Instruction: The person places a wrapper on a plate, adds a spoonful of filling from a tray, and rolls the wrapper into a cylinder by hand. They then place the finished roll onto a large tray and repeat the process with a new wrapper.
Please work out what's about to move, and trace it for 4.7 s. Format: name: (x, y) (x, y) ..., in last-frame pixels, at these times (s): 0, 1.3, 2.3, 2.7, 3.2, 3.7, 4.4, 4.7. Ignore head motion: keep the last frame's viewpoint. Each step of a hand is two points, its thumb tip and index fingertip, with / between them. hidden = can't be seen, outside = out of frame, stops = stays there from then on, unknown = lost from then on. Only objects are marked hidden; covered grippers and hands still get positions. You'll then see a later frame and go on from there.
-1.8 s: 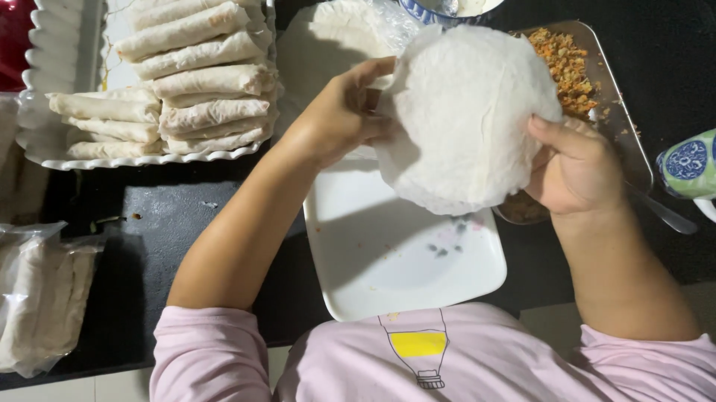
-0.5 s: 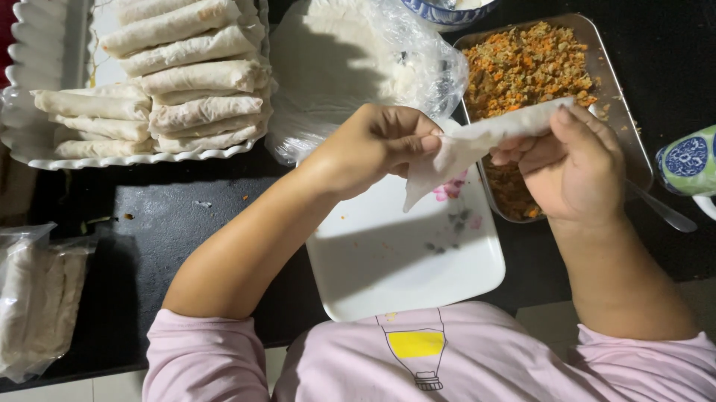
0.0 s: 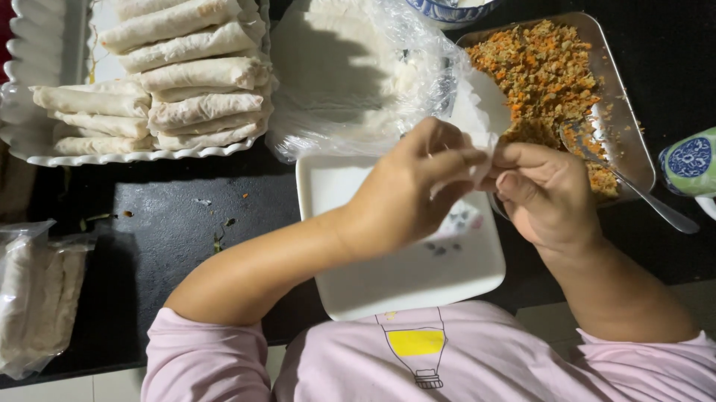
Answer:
thin round white spring roll wrapper: (479, 121) (474, 126) (478, 129) (472, 130) stops
left hand: (469, 189)/(487, 160) (461, 177)/(468, 158) (460, 173)/(446, 164) (455, 167)/(448, 163) (454, 174)/(446, 167) (459, 190)/(448, 158) (458, 184)/(457, 169) (449, 193)/(455, 173)
right hand: (504, 183)/(480, 162) (478, 179)/(474, 172) (472, 179)/(467, 171) (471, 181)/(466, 175) (471, 176)/(465, 168) (484, 169)/(485, 153) (479, 177)/(496, 139) (475, 181)/(490, 146)

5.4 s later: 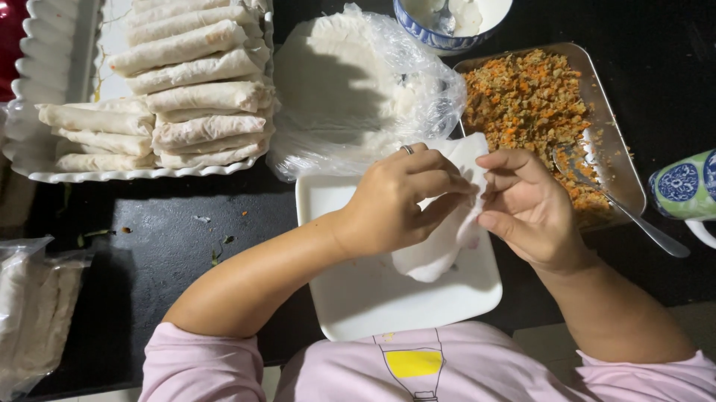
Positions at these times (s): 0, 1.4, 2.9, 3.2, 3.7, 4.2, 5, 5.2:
thin round white spring roll wrapper: (450, 212) (462, 217) (460, 211) (460, 220) (459, 234) (463, 230) (455, 226) (463, 224)
left hand: (460, 202)/(469, 192) (459, 205)/(458, 198) (456, 196)/(456, 184) (458, 209)/(468, 198) (444, 217)/(461, 204) (447, 226)/(456, 211) (442, 214)/(455, 205) (438, 221)/(456, 212)
right hand: (484, 217)/(485, 161) (487, 200)/(494, 159) (482, 199)/(474, 205) (486, 202)/(465, 199) (486, 211)/(466, 200) (483, 198)/(462, 196) (480, 201)/(473, 209) (494, 192)/(497, 209)

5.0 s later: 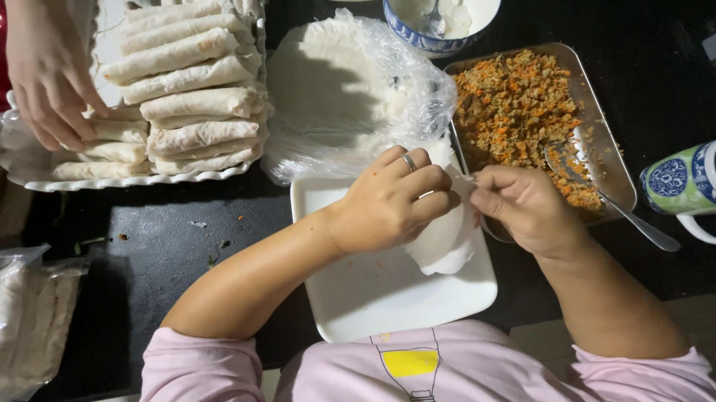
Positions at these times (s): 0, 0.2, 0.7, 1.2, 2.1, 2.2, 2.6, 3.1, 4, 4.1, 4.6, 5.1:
thin round white spring roll wrapper: (450, 223) (458, 221) (456, 224) (475, 204) (478, 195) (481, 192) (479, 190) (485, 184) (440, 198) (441, 214) (472, 169) (470, 201)
left hand: (437, 212)/(449, 202) (433, 219)/(450, 209) (447, 219)/(454, 208) (439, 227)/(445, 222) (444, 240)/(469, 216) (440, 251)/(473, 231) (441, 245)/(467, 229) (446, 228)/(473, 215) (432, 176)/(421, 174) (441, 188)/(423, 189) (416, 129)/(415, 143) (449, 173)/(445, 153)
right hand: (475, 199)/(468, 207) (488, 189)/(491, 206) (480, 181)/(474, 196) (492, 172)/(488, 186) (488, 181)/(472, 179) (496, 175)/(481, 173) (507, 156)/(489, 161) (510, 156)/(495, 155) (482, 194)/(467, 168) (454, 216)/(454, 175) (534, 137)/(529, 146) (505, 185)/(495, 173)

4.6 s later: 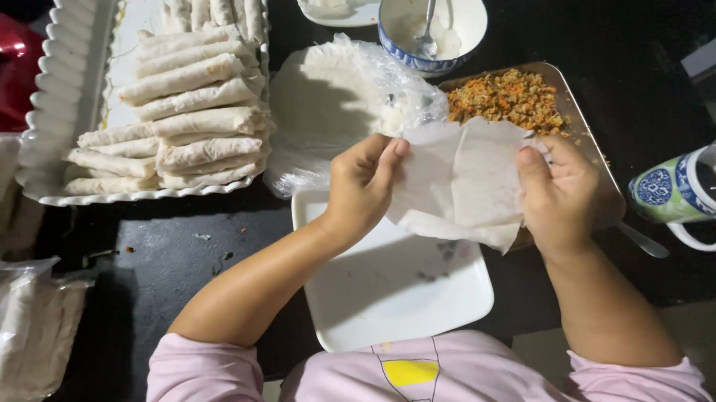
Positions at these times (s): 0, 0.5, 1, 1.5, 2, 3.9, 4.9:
thin round white spring roll wrapper: (461, 184) (460, 214) (446, 247) (535, 155) (569, 154) (396, 250) (386, 243)
thin round white spring roll wrapper: hidden (427, 220) (412, 264) (394, 135) (188, 210) hidden hidden
left hand: (405, 147)/(405, 161) (438, 188)/(435, 169) (439, 207)/(426, 201) (322, 102)/(323, 119) (159, 124)/(165, 146) outside (364, 242)/(357, 215)
right hand: (519, 152)/(514, 161) (492, 199)/(482, 187) (456, 218)/(456, 201) (613, 131)/(593, 152) (589, 102)/(583, 115) (468, 258)/(449, 234) (412, 219)/(401, 206)

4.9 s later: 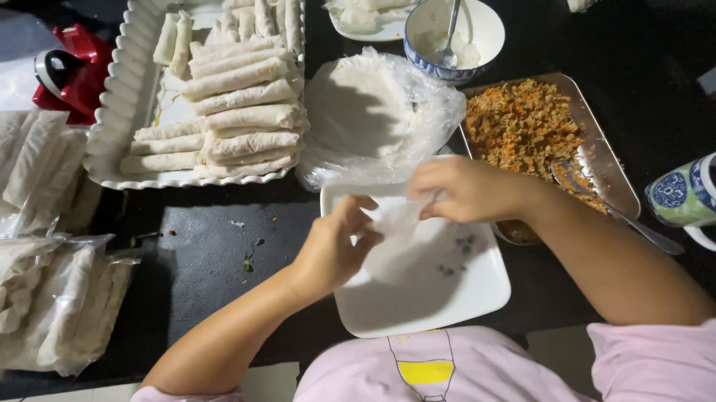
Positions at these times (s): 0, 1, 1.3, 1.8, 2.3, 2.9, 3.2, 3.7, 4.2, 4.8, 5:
metal spoon: (610, 208) (610, 208) (610, 208) (610, 208) (610, 208) (610, 208) (610, 208) (598, 199) (609, 192) (582, 191) (595, 189)
left hand: (378, 237)/(374, 211) (383, 296)/(391, 283) (389, 275)/(391, 229) (381, 271)/(383, 210) (374, 259)/(374, 225) (381, 269)/(388, 224) (393, 289)/(398, 256) (403, 321)/(410, 272) (393, 294)/(399, 260) (420, 326)/(428, 266) (412, 327)/(424, 271)
right hand: (427, 216)/(416, 203) (459, 246)/(438, 238) (424, 241)/(410, 219) (432, 241)/(438, 216) (423, 233)/(422, 210) (436, 225)/(436, 201) (446, 229)/(440, 213) (634, 227)/(649, 225) (662, 227)/(659, 214) (610, 203)/(607, 197) (639, 188)/(621, 192)

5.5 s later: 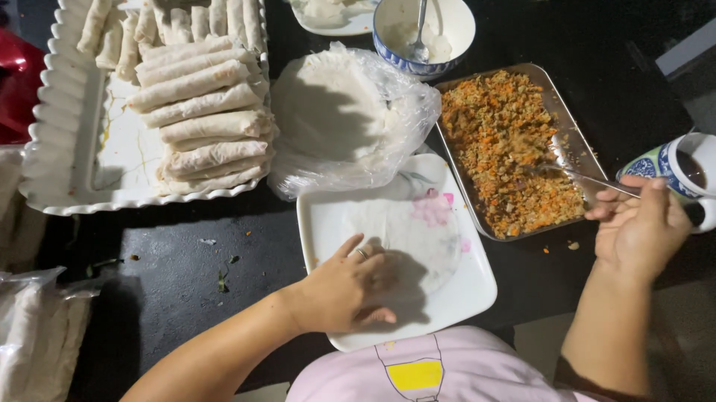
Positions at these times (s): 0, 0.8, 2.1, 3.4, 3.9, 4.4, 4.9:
metal spoon: (582, 178) (456, 230) (439, 232) (605, 207) (593, 198) (522, 221) (443, 234)
left hand: (391, 319)/(390, 278) (352, 232)/(342, 227) (338, 232)/(334, 217) (358, 252)/(361, 215) (355, 249)/(360, 228) (349, 242)/(365, 225) (366, 253)/(366, 226)
right hand: (656, 182)/(626, 191) (530, 224)/(513, 227) (487, 248)/(486, 243) (681, 253)/(657, 249) (666, 214)/(643, 214) (623, 215)/(599, 227) (490, 245)/(476, 236)

